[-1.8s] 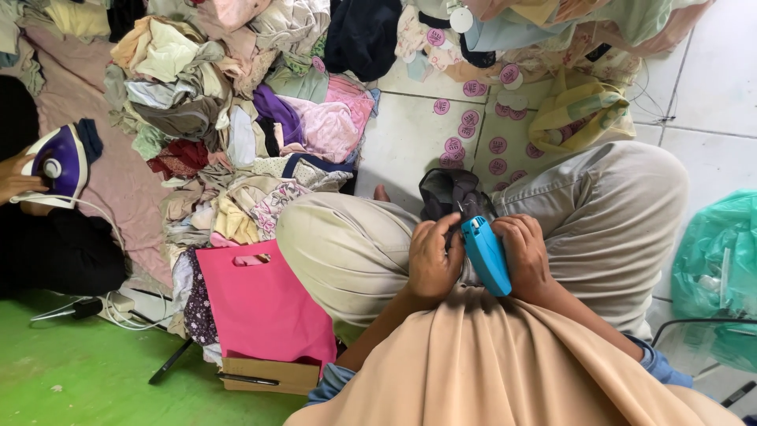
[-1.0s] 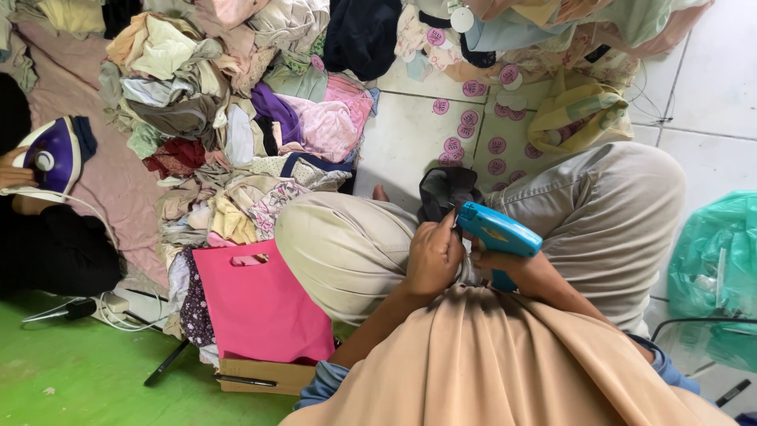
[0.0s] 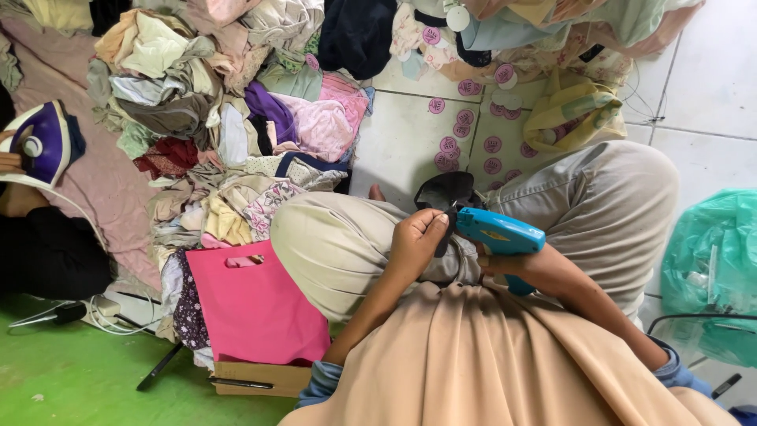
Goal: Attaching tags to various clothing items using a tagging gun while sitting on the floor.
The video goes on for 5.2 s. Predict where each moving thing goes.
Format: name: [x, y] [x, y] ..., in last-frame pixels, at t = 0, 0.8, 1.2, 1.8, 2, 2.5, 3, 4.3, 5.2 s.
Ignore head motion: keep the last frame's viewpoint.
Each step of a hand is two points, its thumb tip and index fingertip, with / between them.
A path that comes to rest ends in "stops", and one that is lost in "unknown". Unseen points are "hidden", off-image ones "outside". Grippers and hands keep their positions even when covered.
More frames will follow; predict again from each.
blue tagging gun: [500, 233] [501, 252] [521, 254] [508, 212] [517, 240] [524, 267] [518, 253] [511, 261] [499, 253]
dark grey underwear: [442, 196] [446, 196] [448, 199] [448, 200] [451, 201] [458, 207] [456, 202] [459, 198] [456, 192]
left hand: [444, 218]/[451, 221] [449, 217]/[456, 222] [442, 211]/[447, 217] [458, 234]/[457, 225] [459, 227]/[456, 225] [464, 226]/[456, 233] [470, 225]/[460, 217] [457, 219]/[458, 217] [459, 217]/[463, 205]
right hand: [478, 265]/[478, 257] [503, 273]/[498, 235] [510, 271]/[507, 244] [475, 230]/[481, 214] [488, 235]/[495, 222] [500, 241]/[507, 233] [495, 236]/[498, 228] [499, 280]/[495, 248] [491, 275]/[486, 244]

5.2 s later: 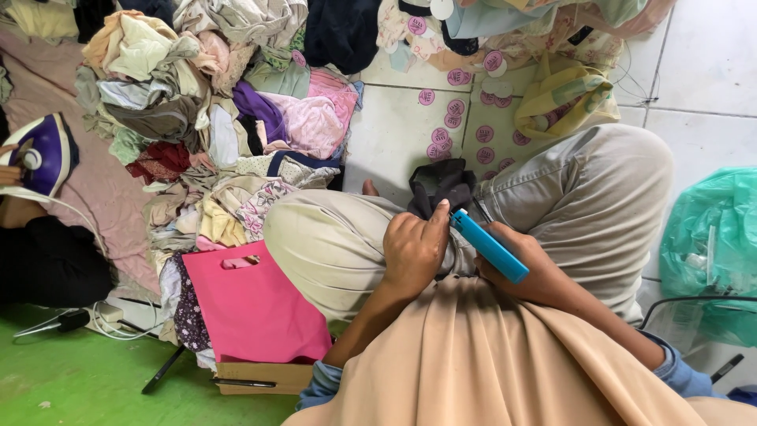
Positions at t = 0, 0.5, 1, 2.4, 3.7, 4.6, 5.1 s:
blue tagging gun: [488, 245] [488, 262] [498, 266] [506, 236] [546, 229] [494, 218] [478, 234]
dark grey underwear: [441, 186] [434, 194] [433, 198] [439, 194] [429, 197] [431, 195] [433, 190]
left hand: [445, 211]/[448, 199] [453, 223]/[439, 203] [450, 228]/[454, 216] [445, 216]/[454, 215] [437, 229]/[442, 225] [450, 232]/[448, 238] [451, 231]/[451, 234]
right hand: [481, 268]/[475, 236] [474, 258]/[476, 236] [474, 259]/[479, 245] [485, 274]/[471, 230] [504, 248]/[508, 228] [464, 234]/[465, 221] [463, 242]/[458, 220]

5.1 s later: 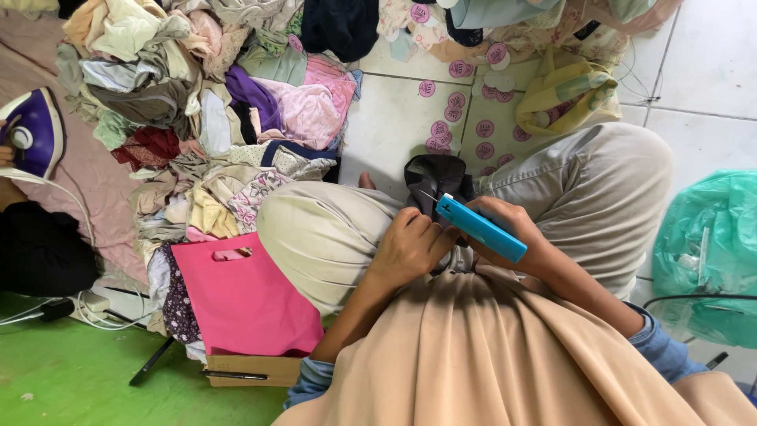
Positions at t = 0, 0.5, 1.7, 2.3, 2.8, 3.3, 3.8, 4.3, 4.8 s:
blue tagging gun: [480, 228] [486, 220] [486, 204] [472, 208] [464, 205] [451, 208] [462, 191] [477, 175] [479, 118]
dark grey underwear: [436, 182] [434, 181] [428, 182] [423, 177] [420, 175] [418, 177] [420, 175] [430, 179] [431, 176]
left hand: [455, 225]/[455, 228] [456, 228]/[454, 221] [451, 212]/[447, 212] [438, 197]/[441, 207] [429, 187]/[427, 194] [440, 200]/[409, 167] [433, 199]/[411, 177] [426, 189]/[423, 170] [403, 178]/[399, 157]
right hand: [464, 236]/[460, 214] [467, 233]/[463, 213] [460, 200]/[460, 196] [452, 205]/[455, 196] [448, 198]/[451, 188] [439, 201]/[451, 188] [443, 194]/[442, 190] [448, 184]/[448, 179] [500, 130]/[497, 105]

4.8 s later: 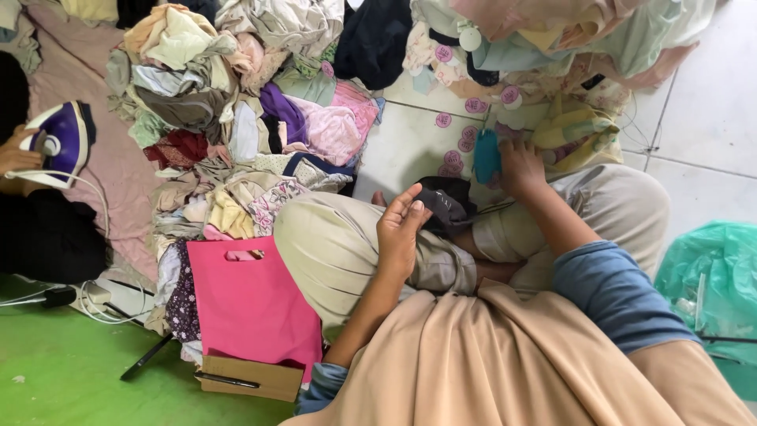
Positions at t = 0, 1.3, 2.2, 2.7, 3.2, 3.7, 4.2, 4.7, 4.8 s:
blue tagging gun: [488, 159] [508, 165] stops
dark grey underwear: [445, 206] [429, 203] [440, 220] [439, 223] [447, 224] [434, 202] stops
round pink and white tag: [442, 120] [442, 120] [442, 120] [434, 123] [447, 180] [430, 226] [433, 230] stops
left hand: [418, 205]/[416, 186] [427, 243]/[422, 211] [431, 147]/[422, 131] [438, 134]/[434, 134] [441, 184]/[444, 175] [434, 224]/[436, 210] [440, 228]/[443, 218] stops
right hand: [507, 171]/[505, 149] [459, 213]/[458, 209] [451, 215]/[451, 211] [446, 218]/[445, 216] [462, 211]/[464, 209] [452, 206]/[448, 203] [447, 217]/[449, 213] stops

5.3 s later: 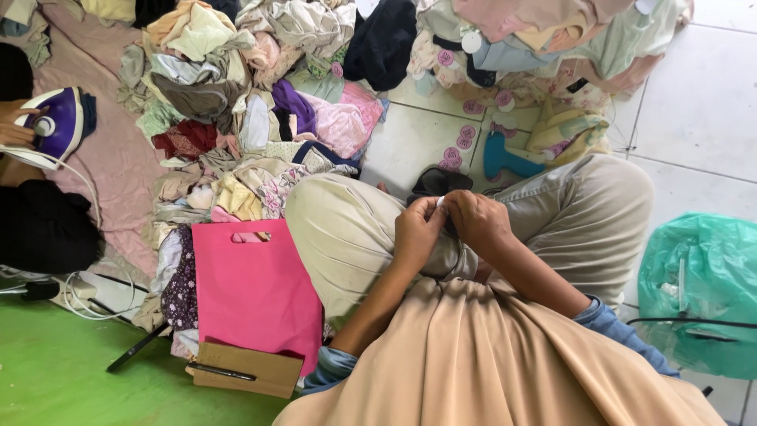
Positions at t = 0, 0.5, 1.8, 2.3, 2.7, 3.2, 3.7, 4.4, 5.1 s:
dark grey underwear: [440, 185] [433, 192] [434, 209] [433, 208] [434, 204] stops
round pink and white tag: [441, 202] [439, 207] [461, 212] [457, 208] [459, 215] [461, 220] [452, 205] stops
left hand: [444, 209]/[446, 205] [442, 211]/[447, 207] [463, 204]/[466, 201] [458, 199]/[464, 198] [463, 206]/[468, 203] [462, 213]/[466, 210] [452, 201]/[456, 198] stops
right hand: [444, 202]/[449, 197] [448, 205]/[450, 194] [470, 204]/[473, 203] [468, 200]/[470, 200] [469, 204]/[475, 198] [468, 214]/[475, 207] [465, 193]/[465, 194] [465, 200]/[461, 199] [459, 197]/[457, 201]

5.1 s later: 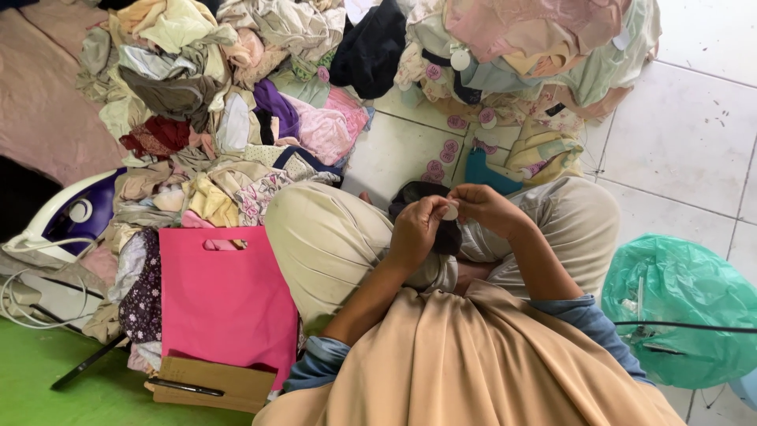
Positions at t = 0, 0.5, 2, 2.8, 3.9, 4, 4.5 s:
round pink and white tag: [450, 212] [453, 229] [465, 226] [465, 230] [461, 226] stops
left hand: [448, 207]/[446, 204] [451, 226]/[451, 225] [466, 223]/[459, 220] [462, 224]/[460, 223] [453, 217]/[455, 219] stops
right hand: [451, 203]/[447, 207] [454, 217]/[449, 227] [466, 216]/[461, 223] [467, 219]/[460, 221] [461, 213]/[458, 219] stops

